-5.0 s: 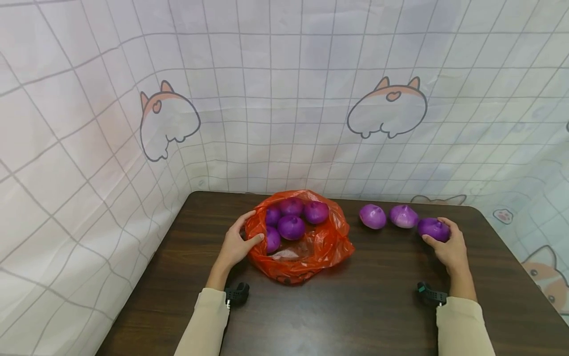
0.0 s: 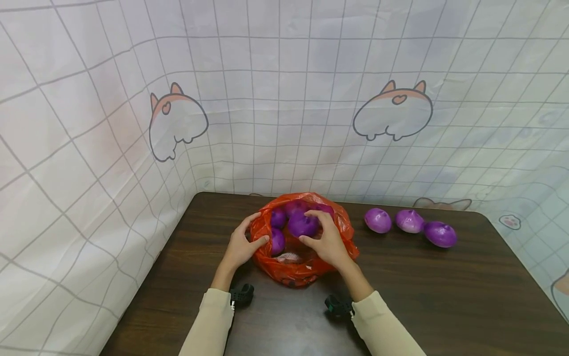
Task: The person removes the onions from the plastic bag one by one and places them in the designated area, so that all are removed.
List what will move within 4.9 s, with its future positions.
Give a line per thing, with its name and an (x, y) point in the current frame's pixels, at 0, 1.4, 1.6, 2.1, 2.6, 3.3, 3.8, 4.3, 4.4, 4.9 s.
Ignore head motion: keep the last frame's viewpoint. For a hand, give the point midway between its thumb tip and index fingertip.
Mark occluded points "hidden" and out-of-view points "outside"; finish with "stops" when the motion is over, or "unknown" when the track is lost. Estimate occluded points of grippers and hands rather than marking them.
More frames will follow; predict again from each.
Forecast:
purple onion: (303, 223) (376, 229) (385, 233) (389, 240) (388, 245) stops
right hand: (301, 224) (373, 229) (380, 233) (386, 237) (384, 242) (383, 240) (390, 233) (370, 222) (358, 222) (305, 232)

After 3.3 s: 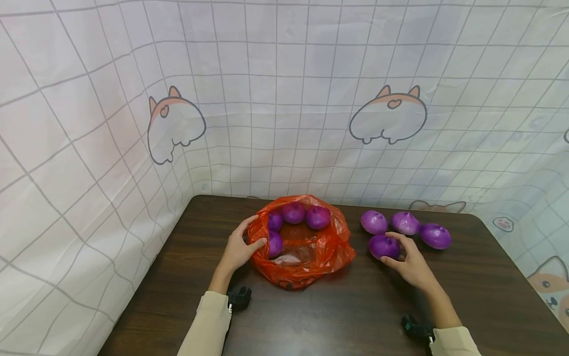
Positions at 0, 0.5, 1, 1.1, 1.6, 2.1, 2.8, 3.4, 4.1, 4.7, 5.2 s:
purple onion: (274, 243) (274, 243) (274, 243) (274, 243) (274, 243) (274, 243) (275, 243) (280, 243) (290, 237) (306, 236) (332, 234)
right hand: (379, 242) (387, 235) (366, 225) (355, 224) (302, 235) (282, 237) (272, 239) (277, 239) (292, 234) (308, 235) (332, 233)

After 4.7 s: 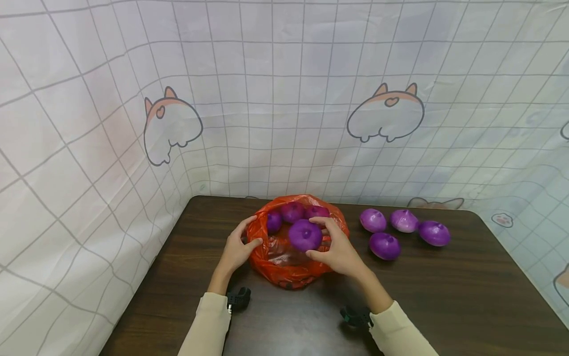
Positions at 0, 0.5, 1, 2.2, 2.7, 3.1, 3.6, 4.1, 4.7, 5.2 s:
purple onion: (305, 235) (331, 233) (363, 233) (414, 240) (418, 243) (415, 245) stops
right hand: (306, 234) (330, 232) (363, 230) (412, 238) (416, 240) (411, 241) (409, 242) (410, 241) (420, 240) (415, 224)

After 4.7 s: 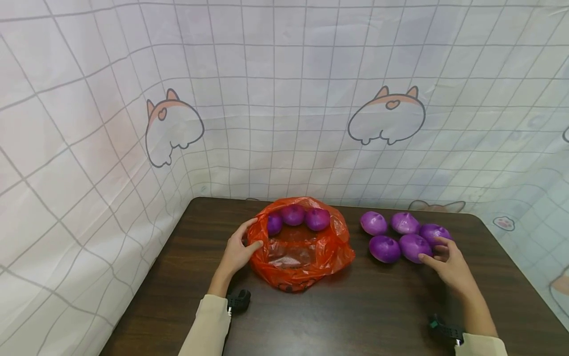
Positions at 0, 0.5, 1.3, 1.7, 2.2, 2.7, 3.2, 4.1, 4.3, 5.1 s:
purple onion: (317, 220) (317, 220) (317, 220) (317, 220) (317, 220) (314, 221) (311, 229) (304, 233) (302, 233) (310, 233)
right hand: (421, 243) (416, 226) (302, 236) (300, 229) (306, 218) (308, 218) (305, 225) (297, 230) (296, 230) (305, 231)

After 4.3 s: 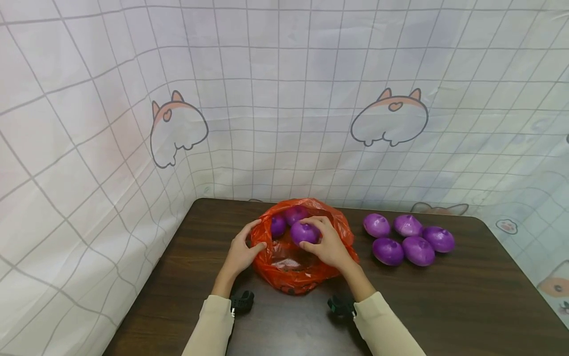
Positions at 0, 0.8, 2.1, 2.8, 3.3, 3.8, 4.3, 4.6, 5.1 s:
purple onion: (305, 233) (313, 234) (361, 240) (401, 246) (428, 256) (448, 262) (459, 269) stops
right hand: (298, 231) (308, 232) (356, 237) (393, 242) (418, 248) (439, 255) (448, 262) stops

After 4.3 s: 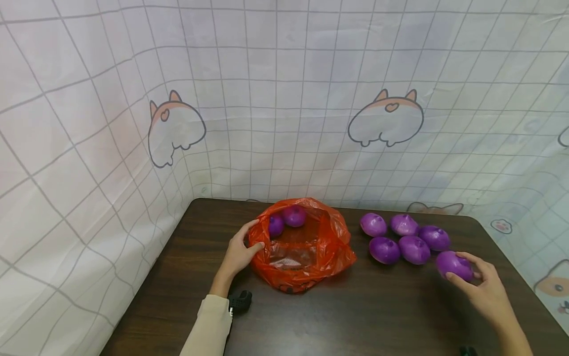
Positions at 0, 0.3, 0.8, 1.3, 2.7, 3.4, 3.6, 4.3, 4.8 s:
right hand: (444, 260) (445, 260) (441, 259) (437, 256) (436, 252) (432, 233) (405, 228) (315, 231) (293, 226)

